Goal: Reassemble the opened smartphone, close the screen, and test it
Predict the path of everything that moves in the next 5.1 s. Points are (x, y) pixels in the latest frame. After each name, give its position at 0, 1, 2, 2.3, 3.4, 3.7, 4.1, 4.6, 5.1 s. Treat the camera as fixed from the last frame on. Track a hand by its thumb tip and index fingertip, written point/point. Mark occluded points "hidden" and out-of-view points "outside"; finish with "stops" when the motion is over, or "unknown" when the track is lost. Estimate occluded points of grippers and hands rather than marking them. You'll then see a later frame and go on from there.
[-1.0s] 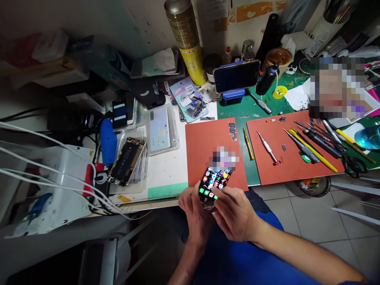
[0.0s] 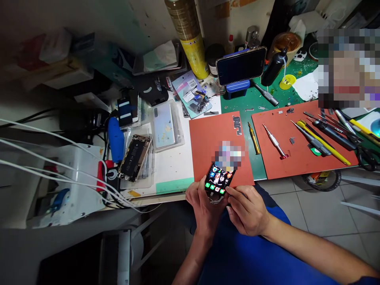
right hand: (230, 207)/(226, 202) (233, 198)/(230, 192) (237, 194)/(233, 192) (235, 174)/(236, 165) (226, 183)/(225, 172) (222, 182)/(221, 170) (221, 180)/(220, 169) (222, 181)/(221, 171) (235, 193)/(229, 190)

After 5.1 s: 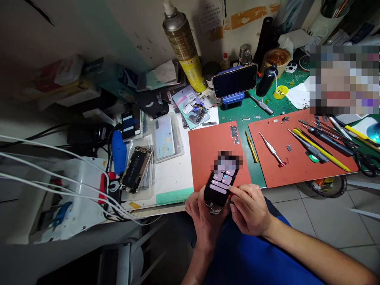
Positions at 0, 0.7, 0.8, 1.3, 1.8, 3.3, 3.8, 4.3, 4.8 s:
left hand: (224, 198)/(205, 187) (221, 199)/(205, 188) (223, 199)/(205, 187) (224, 198)/(205, 187) (224, 197)/(205, 187) (223, 198)/(205, 188) (221, 199)/(205, 188) (216, 200)/(204, 188) (213, 204)/(204, 189)
right hand: (234, 203)/(228, 201) (228, 201)/(225, 194) (233, 205)/(228, 201) (232, 203)/(228, 198) (231, 196)/(227, 191) (231, 199)/(227, 193) (231, 206)/(225, 202) (225, 215)/(220, 209) (210, 223)/(207, 211)

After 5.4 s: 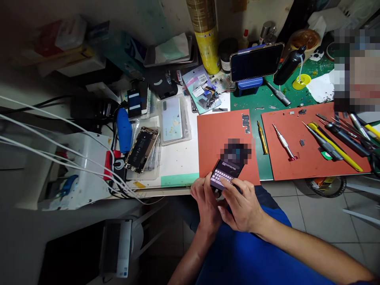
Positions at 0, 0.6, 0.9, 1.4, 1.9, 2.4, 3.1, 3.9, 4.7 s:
right hand: (222, 205)/(221, 195) (227, 212)/(223, 203) (226, 214)/(221, 205) (229, 209)/(225, 201) (215, 211)/(213, 199) (234, 208)/(227, 201) (232, 200)/(228, 194) (233, 201)/(229, 194) (233, 204)/(230, 197)

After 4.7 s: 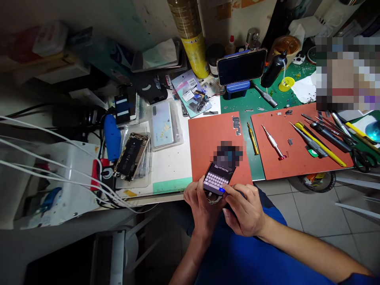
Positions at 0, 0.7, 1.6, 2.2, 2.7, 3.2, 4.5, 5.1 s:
right hand: (226, 207)/(223, 200) (226, 206)/(224, 199) (233, 191)/(231, 184) (245, 178)/(243, 172) (254, 168)/(260, 187) (254, 167)/(260, 186) unknown

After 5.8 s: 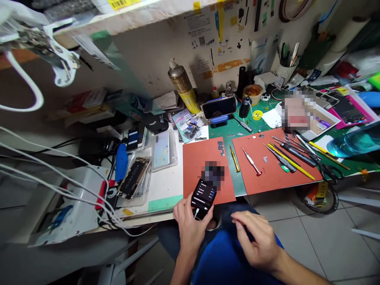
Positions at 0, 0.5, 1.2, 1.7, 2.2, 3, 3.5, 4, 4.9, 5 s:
right hand: (242, 223)/(231, 220) (235, 216)/(226, 213) (232, 215)/(227, 217) (227, 217)/(226, 223) (226, 216)/(224, 222) (254, 180)/(251, 178) (256, 164)/(253, 168) (249, 185)/(248, 194) (222, 204)/(226, 205) (224, 204)/(227, 201)

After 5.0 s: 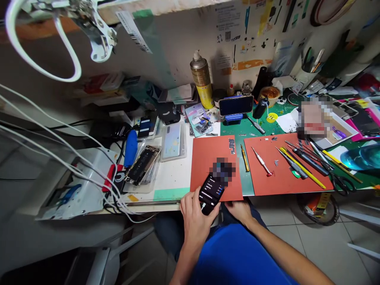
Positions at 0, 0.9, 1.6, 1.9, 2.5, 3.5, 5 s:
right hand: (225, 202)/(228, 200) (238, 209)/(237, 219) (253, 198)/(255, 204) (240, 211)/(258, 219) (240, 177)/(237, 165) (237, 176)/(236, 163) (230, 174)/(222, 162)

